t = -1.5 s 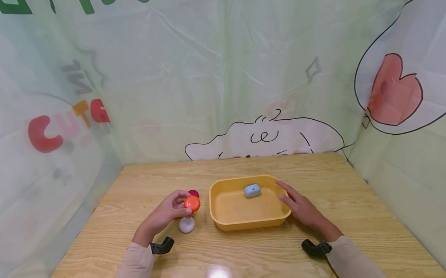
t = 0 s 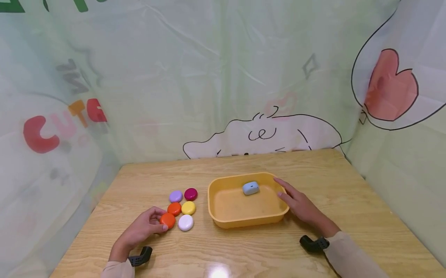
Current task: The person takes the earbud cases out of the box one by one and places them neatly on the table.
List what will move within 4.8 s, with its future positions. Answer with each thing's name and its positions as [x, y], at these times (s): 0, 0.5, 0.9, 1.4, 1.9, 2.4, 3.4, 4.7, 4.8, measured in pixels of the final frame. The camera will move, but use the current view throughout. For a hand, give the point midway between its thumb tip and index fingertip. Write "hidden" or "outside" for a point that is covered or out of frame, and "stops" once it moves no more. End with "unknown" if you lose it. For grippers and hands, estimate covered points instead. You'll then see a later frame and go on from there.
light blue earbud case: [251, 188] [251, 188] [251, 188] [251, 188] [251, 188] [252, 189] [253, 195] [220, 177] [216, 176]
left hand: [179, 219] [177, 218] [199, 198] [241, 185] [258, 183] [261, 187] [263, 195] [232, 178] [228, 177]

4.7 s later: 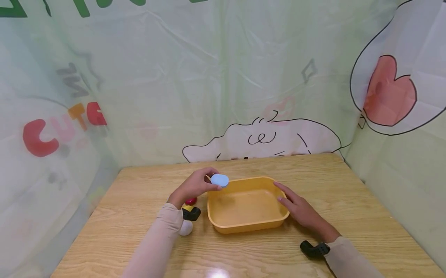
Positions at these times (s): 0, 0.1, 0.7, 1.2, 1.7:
light blue earbud case: [220, 181] [216, 180] [189, 180] [185, 184] [184, 188]
left hand: [232, 182] [228, 181] [202, 180] [197, 183] [195, 188]

